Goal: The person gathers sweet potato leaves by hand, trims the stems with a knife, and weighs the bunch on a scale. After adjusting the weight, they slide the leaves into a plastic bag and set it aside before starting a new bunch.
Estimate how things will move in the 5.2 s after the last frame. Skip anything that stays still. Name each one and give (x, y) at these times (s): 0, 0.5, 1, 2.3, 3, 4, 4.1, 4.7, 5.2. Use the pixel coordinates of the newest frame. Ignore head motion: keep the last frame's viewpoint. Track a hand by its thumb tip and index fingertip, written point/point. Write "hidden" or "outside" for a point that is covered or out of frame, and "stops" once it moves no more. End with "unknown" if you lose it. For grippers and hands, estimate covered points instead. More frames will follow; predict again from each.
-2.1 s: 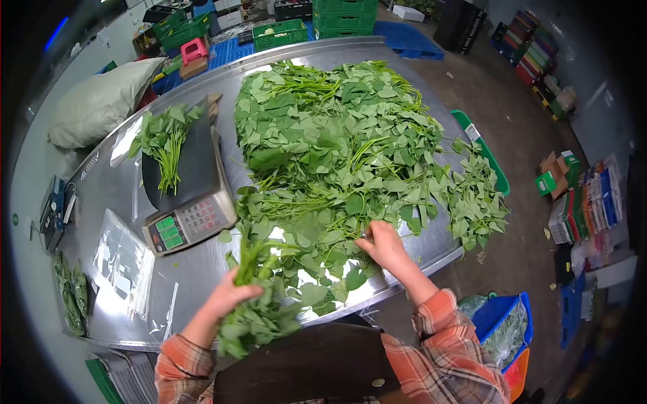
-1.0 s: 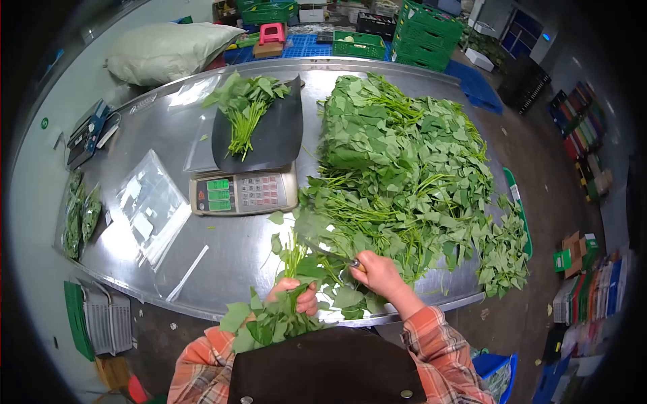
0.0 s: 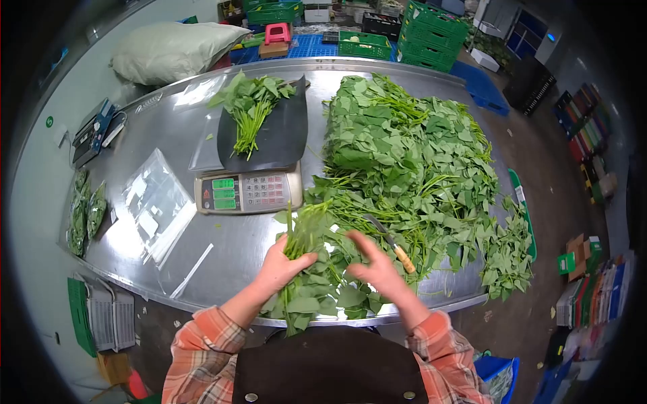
bunch of sweet potato leaves: (303, 265) (325, 250) (302, 268) (305, 235) (324, 275) (283, 266) (285, 263) (287, 275) (286, 271)
left hand: (315, 258)/(310, 241) (330, 295)/(316, 250) (277, 286)/(288, 272) (317, 262)/(324, 259) (322, 307)/(333, 273) (276, 282)/(297, 271) (276, 284)/(297, 269) (278, 292)/(290, 279) (274, 289)/(291, 272)
right hand: (346, 269)/(356, 231) (324, 249)/(330, 235) (353, 241)/(352, 232) (327, 271)/(336, 262) (361, 263)/(365, 264) (377, 226)/(382, 219) (371, 231)/(377, 219) (389, 197)/(384, 196) (354, 242)/(355, 196)

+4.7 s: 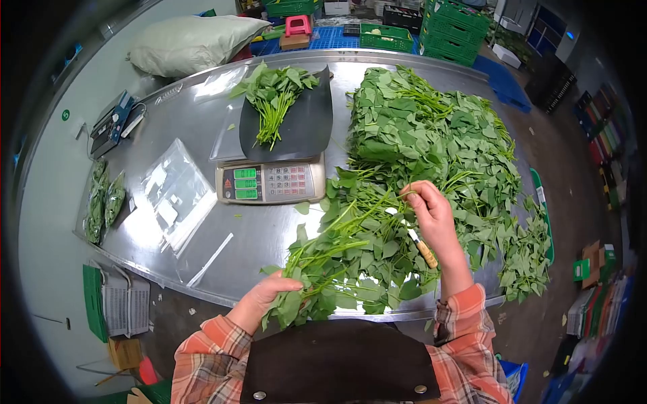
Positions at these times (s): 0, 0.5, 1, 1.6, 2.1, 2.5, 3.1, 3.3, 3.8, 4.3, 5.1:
bunch of sweet potato leaves: (308, 268) (308, 263) (291, 267) (292, 307) (311, 282) (258, 250) (270, 234) (271, 241) (295, 246) (275, 234) (283, 266)
left hand: (297, 284)/(310, 271) (294, 281)/(312, 264) (282, 273)/(296, 254) (287, 323)/(298, 308) (279, 248)/(281, 213) (276, 249)/(286, 253) (290, 247)/(303, 251) (308, 242)/(324, 242) (320, 263)/(331, 256) (310, 252)/(313, 244) (305, 301)/(312, 296)
right hand: (415, 191)/(410, 190) (377, 236)/(380, 189) (410, 211)/(416, 197) (391, 262)/(389, 249) (349, 248)/(351, 247) (391, 235)/(375, 224) (418, 197)/(423, 191) (387, 210)/(396, 199) (338, 247)/(335, 252) (328, 258)/(329, 260) (332, 293)/(329, 276)

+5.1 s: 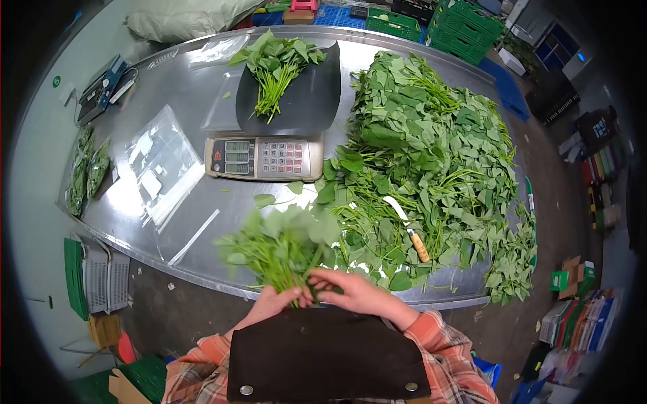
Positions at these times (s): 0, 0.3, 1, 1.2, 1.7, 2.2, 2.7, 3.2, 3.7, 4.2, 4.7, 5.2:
bunch of sweet potato leaves: (277, 252) (242, 241) (264, 236) (262, 233) (238, 235) (226, 227) (244, 234) (259, 227) (231, 235) (224, 242) (249, 235) (250, 233)
left hand: (298, 290)/(305, 286) (262, 257)/(273, 263) (298, 242)/(308, 237) (299, 253)/(307, 249) (265, 242)/(275, 243) (249, 241)/(258, 241) (284, 255)/(292, 249) (296, 262)/(296, 250) (252, 243)/(258, 247) (256, 245)/(263, 249) (293, 250)/(294, 243) (287, 252)/(288, 246)
right hand: (327, 284)/(324, 265) (350, 215)/(354, 208) (313, 260)/(313, 250) (319, 264)/(327, 259) (308, 294)/(300, 283) (356, 222)/(361, 218) (305, 241)/(314, 233) (305, 232)/(306, 237) (354, 250)/(336, 244) (315, 241)/(319, 239) (319, 245)/(315, 248) (311, 242)/(308, 242)

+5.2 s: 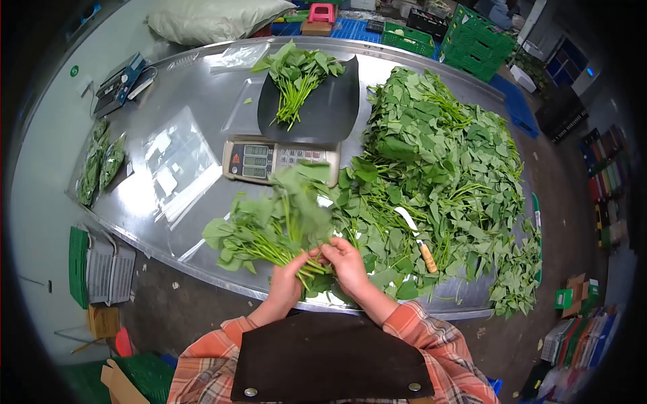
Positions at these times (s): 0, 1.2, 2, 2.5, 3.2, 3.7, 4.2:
bunch of sweet potato leaves: (268, 232) (274, 233) (266, 240) (263, 233) (288, 226) (268, 228) (275, 228)
left hand: (301, 254)/(303, 248) (321, 260)/(320, 257) (297, 251)/(301, 249) (294, 250)/(296, 248) (330, 268)/(328, 260) (302, 241)/(305, 244) (311, 247)/(315, 247)
right hand: (325, 246)/(322, 246) (329, 272)/(324, 283) (347, 258)/(337, 256) (360, 257)/(367, 256) (327, 258)/(327, 258) (375, 246)/(372, 245) (363, 243)/(359, 242)

